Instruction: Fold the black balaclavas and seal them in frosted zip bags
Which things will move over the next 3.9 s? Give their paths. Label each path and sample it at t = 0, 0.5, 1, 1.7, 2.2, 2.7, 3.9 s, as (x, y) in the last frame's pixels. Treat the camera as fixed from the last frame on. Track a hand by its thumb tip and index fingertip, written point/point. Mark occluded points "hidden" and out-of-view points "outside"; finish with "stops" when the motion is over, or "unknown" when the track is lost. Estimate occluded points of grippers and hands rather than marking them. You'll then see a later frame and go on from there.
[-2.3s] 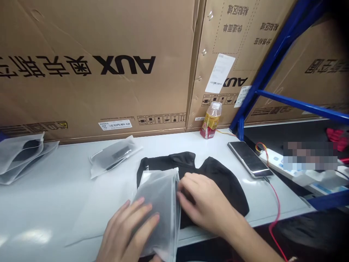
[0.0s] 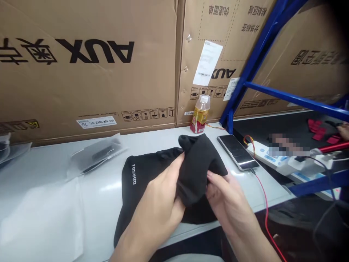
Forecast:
black balaclava: (197, 169) (176, 185) (173, 191) (179, 200) (183, 192) stops
frosted zip bag with printed text: (95, 157) (95, 157) (95, 157) (95, 157) (95, 157) (95, 157) (144, 194)
black balaclava: (97, 158) (97, 158) (97, 158) (97, 158) (97, 158) (97, 158) (146, 196)
left hand: (183, 188)/(187, 151) (117, 202)/(140, 182) (133, 202)/(150, 198) (167, 222)/(168, 174) (163, 214)/(159, 173) (128, 181)/(131, 158) (166, 233)/(163, 212)
right hand: (206, 169)/(210, 151) (211, 183)/(208, 184) (223, 195)/(217, 186) (211, 190)/(202, 179) (188, 187)/(184, 167) (189, 178)/(185, 160) (164, 174)/(161, 184)

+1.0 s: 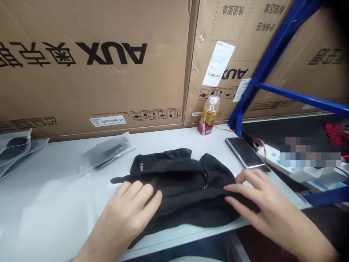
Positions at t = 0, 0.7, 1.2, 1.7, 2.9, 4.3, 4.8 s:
black balaclava: (183, 191) (187, 200) (192, 192) stops
frosted zip bag with printed text: (106, 153) (106, 153) (106, 153) (106, 153) (153, 192) (152, 189) (150, 189)
black balaclava: (107, 154) (107, 154) (107, 154) (107, 154) (155, 194) (153, 194) (152, 194)
left hand: (144, 199)/(160, 196) (175, 221)/(176, 174) (171, 213)/(167, 172) (137, 178)/(140, 156) (177, 232)/(173, 211) (153, 219)/(165, 197) (151, 223)/(166, 205)
right hand: (233, 198)/(227, 189) (219, 192)/(210, 181) (197, 187)/(192, 168) (197, 178)/(193, 161) (174, 173)/(170, 183) (170, 204)/(168, 205) (176, 196)/(173, 197)

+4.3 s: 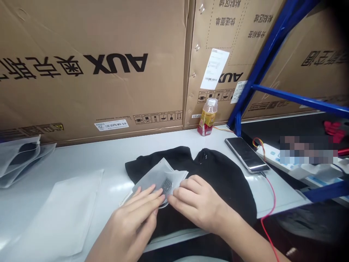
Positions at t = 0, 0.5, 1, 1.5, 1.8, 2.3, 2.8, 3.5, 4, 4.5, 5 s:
black balaclava: (157, 192) (155, 193) (155, 195) (155, 193) (153, 194) (152, 195) (153, 198) (156, 198) stops
left hand: (157, 215)/(169, 195) (155, 218)/(170, 202) (161, 221)/(165, 205) (160, 215)/(165, 212) (158, 216)/(162, 219) (151, 217)/(154, 217) (147, 224)/(149, 207) (154, 209)/(152, 219) (149, 202)/(146, 211) (159, 216)/(163, 213) (161, 210)/(166, 208)
right hand: (173, 200)/(171, 201) (179, 193)/(176, 194) (167, 208)/(167, 209) (170, 207)/(165, 207) (178, 199)/(173, 201) (189, 185)/(185, 190) (192, 197)/(183, 198) (171, 201)/(179, 202) (174, 203)/(179, 203) (169, 202)/(177, 198) (173, 197)/(176, 195)

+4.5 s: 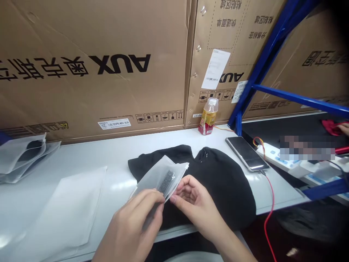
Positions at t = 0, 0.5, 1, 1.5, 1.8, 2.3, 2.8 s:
frosted zip bag with printed text: (159, 187) (160, 186) (161, 183) (161, 188) (162, 190) (163, 191) (157, 197)
black balaclava: (159, 192) (159, 192) (160, 190) (163, 195) (166, 198) (176, 205) (185, 205)
left hand: (161, 209)/(165, 207) (163, 204)/(168, 202) (166, 200)/(159, 204) (164, 188)/(161, 189) (158, 190)/(161, 176) (154, 185)/(156, 170) (142, 174)/(143, 171)
right hand: (170, 196)/(178, 193) (174, 192)/(177, 190) (172, 190)/(177, 192) (175, 194)/(174, 199) (170, 203)/(173, 210) (190, 213)/(202, 212) (199, 204)/(209, 201)

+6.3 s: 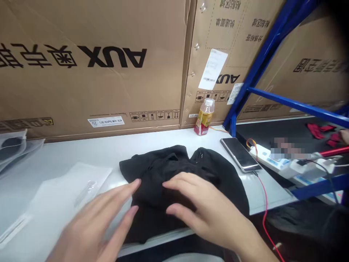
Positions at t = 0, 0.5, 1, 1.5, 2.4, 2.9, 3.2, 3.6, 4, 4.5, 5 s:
black balaclava: (177, 191) (179, 190) (182, 198) (188, 186) (184, 197) (181, 206) (183, 196) (186, 194) (182, 195) (178, 194) (184, 191)
left hand: (136, 211)/(141, 184) (132, 193)/(155, 178) (152, 194)/(157, 182) (141, 175)/(143, 165) unknown
right hand: (176, 196)/(169, 183) (220, 180)/(208, 176) (209, 184)/(206, 170) (224, 160)/(229, 166) (186, 219)/(176, 184) (204, 169)/(221, 175) (206, 169)/(211, 168) (227, 167)/(226, 157) (176, 174)/(169, 162) (182, 181)/(175, 161) (218, 164)/(214, 158)

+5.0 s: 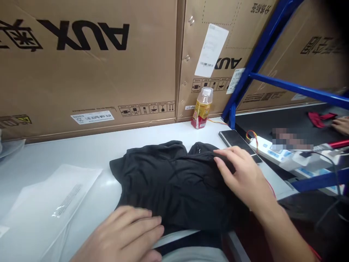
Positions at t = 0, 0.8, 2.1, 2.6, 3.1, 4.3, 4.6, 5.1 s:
black balaclava: (180, 193) (179, 198) (172, 198) (178, 195) (177, 187) (177, 183) stops
left hand: (149, 251)/(163, 232) (172, 167)/(174, 154) (128, 161)/(140, 163) unknown
right hand: (216, 161)/(213, 154) (212, 154)/(213, 155) (189, 158)/(179, 154) (236, 229)/(219, 211) (222, 174)/(218, 171) (214, 174)/(226, 178) (179, 192)/(177, 174) (192, 174)/(196, 177)

